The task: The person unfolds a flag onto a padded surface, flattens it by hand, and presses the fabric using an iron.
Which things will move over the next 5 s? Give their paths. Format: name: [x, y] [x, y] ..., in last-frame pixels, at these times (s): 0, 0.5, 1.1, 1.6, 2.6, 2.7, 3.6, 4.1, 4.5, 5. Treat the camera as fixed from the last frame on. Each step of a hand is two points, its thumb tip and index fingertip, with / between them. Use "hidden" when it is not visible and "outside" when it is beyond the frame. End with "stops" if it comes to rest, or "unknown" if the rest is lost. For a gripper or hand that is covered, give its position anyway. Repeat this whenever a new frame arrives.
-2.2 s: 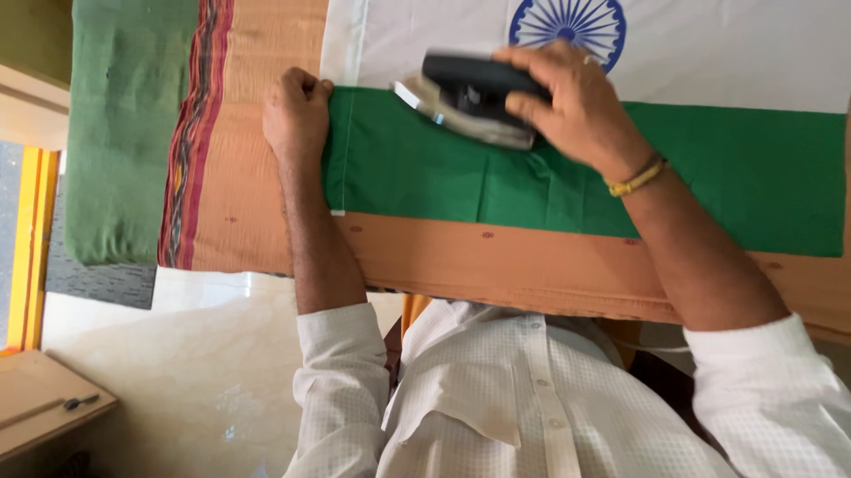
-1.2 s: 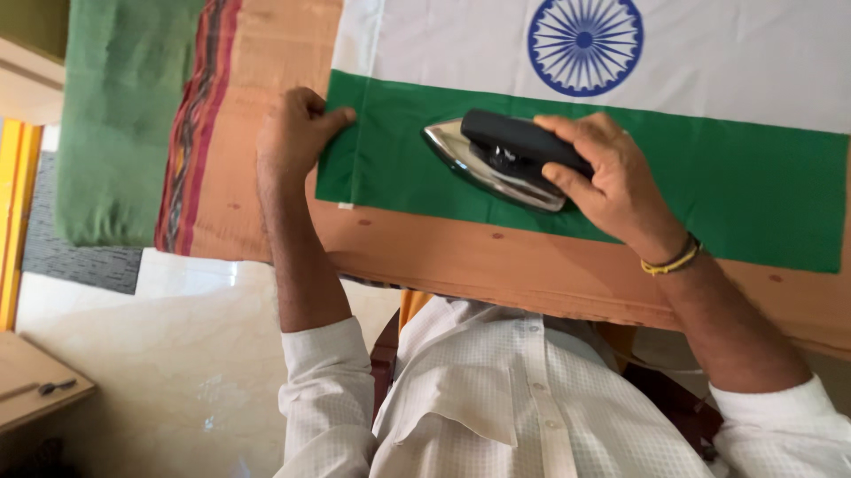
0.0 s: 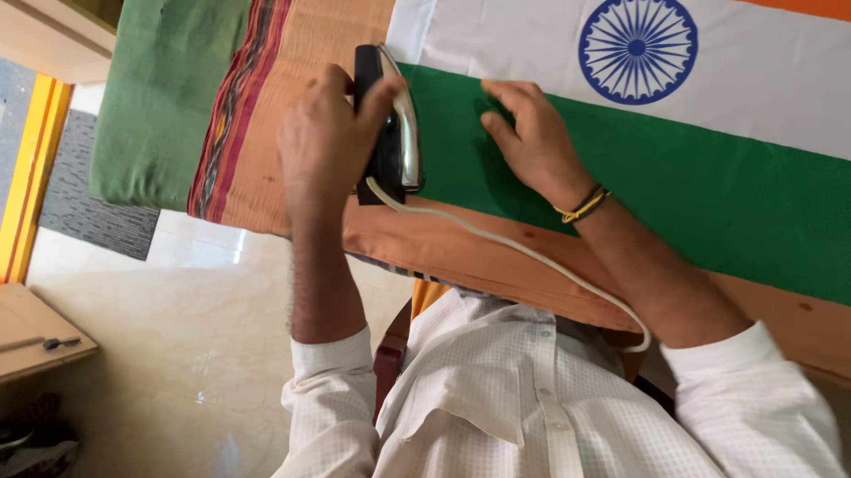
black and chrome electric iron: [387, 126] [399, 105] [377, 144] [395, 154] [409, 138] [423, 120] [511, 153] [567, 173] [605, 154] [699, 187]
left hand: [391, 91]/[343, 101] [396, 79]/[370, 58] [376, 109]/[345, 114] [397, 126]/[366, 120] [377, 92]/[385, 65] [374, 92]/[383, 64] [455, 102]/[451, 67] [474, 113]/[461, 61] [540, 137]/[544, 83] [604, 157]/[615, 105]
right hand: [479, 123]/[482, 74] [476, 151]/[468, 117] [476, 150]/[467, 117] [475, 148]/[467, 117] [376, 144]/[378, 118] [398, 112]/[397, 95] [514, 156]/[525, 103] [578, 186]/[591, 128] [623, 168]/[641, 113] [730, 202]/[755, 150]

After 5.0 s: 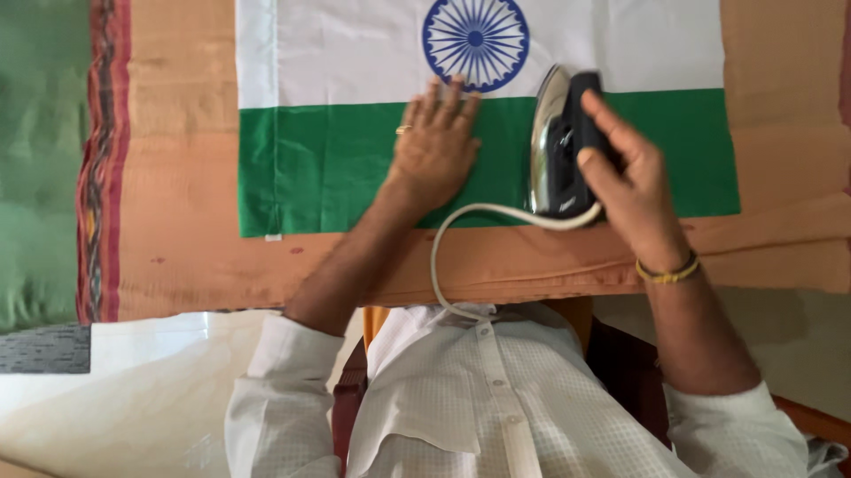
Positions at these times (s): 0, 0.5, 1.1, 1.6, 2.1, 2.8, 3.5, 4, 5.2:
black and chrome electric iron: [566, 146] [626, 157] [694, 169] [751, 158] [773, 119] [773, 119] [721, 176] [643, 166] [632, 133]
left hand: [479, 140]/[472, 88] [540, 166]/[533, 106] [618, 149]/[631, 97] [667, 211]/[678, 151] [673, 338]/[693, 335] [625, 264]/[637, 247] [570, 270]/[577, 199] [472, 204]/[441, 144] [494, 160]/[493, 109]
right hand: [585, 157]/[592, 103] [650, 172]/[663, 117] [728, 169]/[743, 116] [790, 159]/[809, 111] outside outside [762, 187]/[807, 143] [701, 164]/[698, 119] [659, 140]/[664, 107]

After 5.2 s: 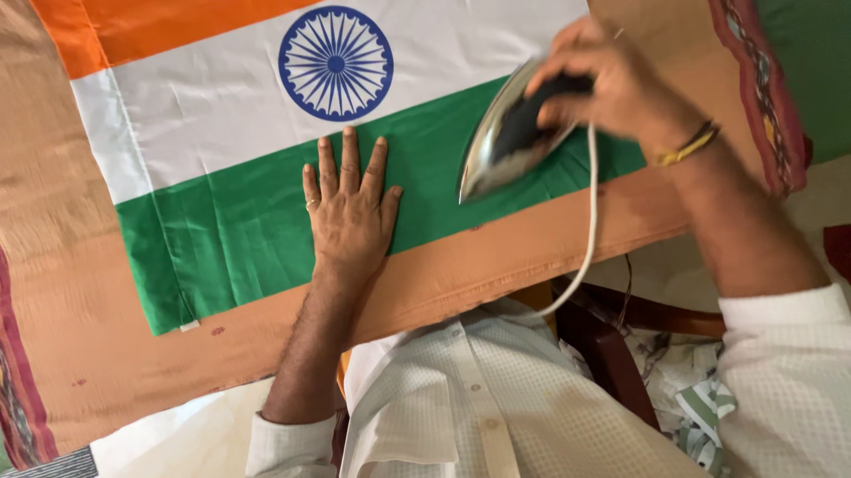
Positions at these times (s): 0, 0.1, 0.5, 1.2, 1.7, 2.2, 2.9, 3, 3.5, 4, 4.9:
black and chrome electric iron: [524, 122] [541, 98] [521, 192] [508, 173] [494, 137] [493, 115] [587, 69] [585, 65] [565, 131] [567, 147] [436, 197]
left hand: [396, 190]/[378, 142] [397, 190]/[377, 142] [403, 193]/[375, 142] [398, 195]/[365, 145] [389, 194]/[354, 145] [375, 195]/[354, 147] [415, 160]/[396, 109] [413, 158]/[394, 108] [368, 164]/[333, 115] [332, 180]/[285, 135] [187, 223]/[116, 207]
right hand: [540, 133]/[536, 99] [549, 98]/[553, 68] [546, 201]/[544, 165] [554, 170]/[549, 130] [487, 184]/[519, 82] [445, 162]/[478, 104] [521, 71]/[572, 37] [519, 71]/[571, 38] [516, 171]/[555, 123] [559, 201]/[592, 134] [461, 199]/[443, 156]

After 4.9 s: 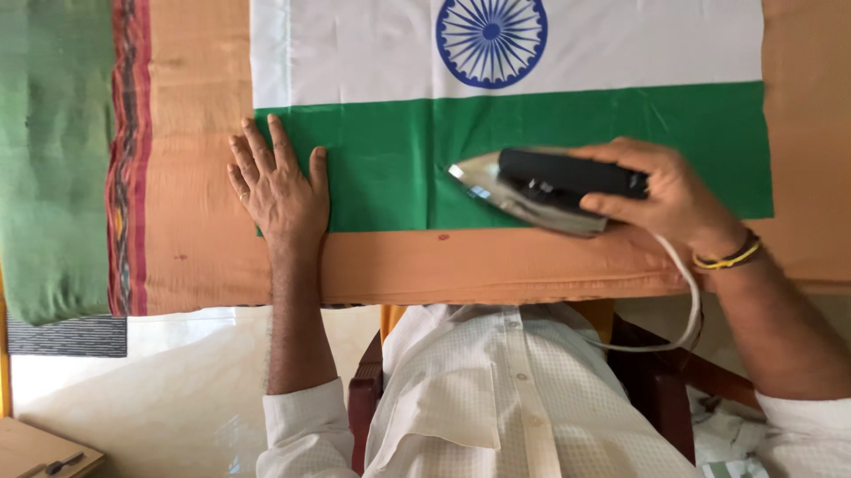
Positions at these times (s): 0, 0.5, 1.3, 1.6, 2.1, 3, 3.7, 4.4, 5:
black and chrome electric iron: [548, 186] [484, 63] [390, 161] [356, 200] [439, 142] [596, 37] [724, 130] [571, 146] [386, 202]
left hand: [320, 148]/[266, 117] [289, 138]/[226, 104] [254, 124]/[243, 133] [256, 126]/[245, 134] [248, 127]/[238, 135] [425, 98]/[422, 40] [309, 40]/[259, 0] [265, 135]/[214, 108] [233, 153]/[199, 128]
right hand: [588, 191]/[583, 143] [510, 75]/[510, 33] [424, 157]/[403, 114] [389, 210]/[354, 173] [470, 151]/[460, 105] [623, 52]/[647, 4] [748, 150]/[784, 115] [610, 163]/[605, 117] [420, 203]/[394, 164]

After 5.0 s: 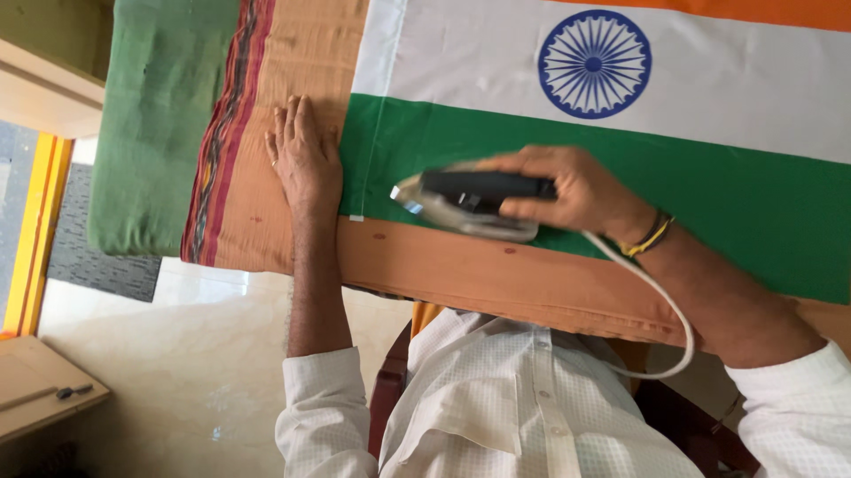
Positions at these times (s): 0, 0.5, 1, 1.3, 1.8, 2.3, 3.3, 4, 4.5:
black and chrome electric iron: [472, 202] [407, 177] [370, 86] outside outside [637, 23] outside outside outside
left hand: [327, 128]/[302, 99] [320, 142]/[278, 109] [327, 192]/[272, 146] [411, 172]/[360, 132] [390, 159]/[356, 130] [402, 140]/[358, 105] outside [390, 89]/[366, 55] [369, 99]/[343, 72]
right hand: [506, 209]/[488, 167] [434, 181]/[421, 134] [371, 147]/[360, 78] [375, 8]/outside [388, 33]/outside [650, 48]/outside outside outside [841, 159]/outside

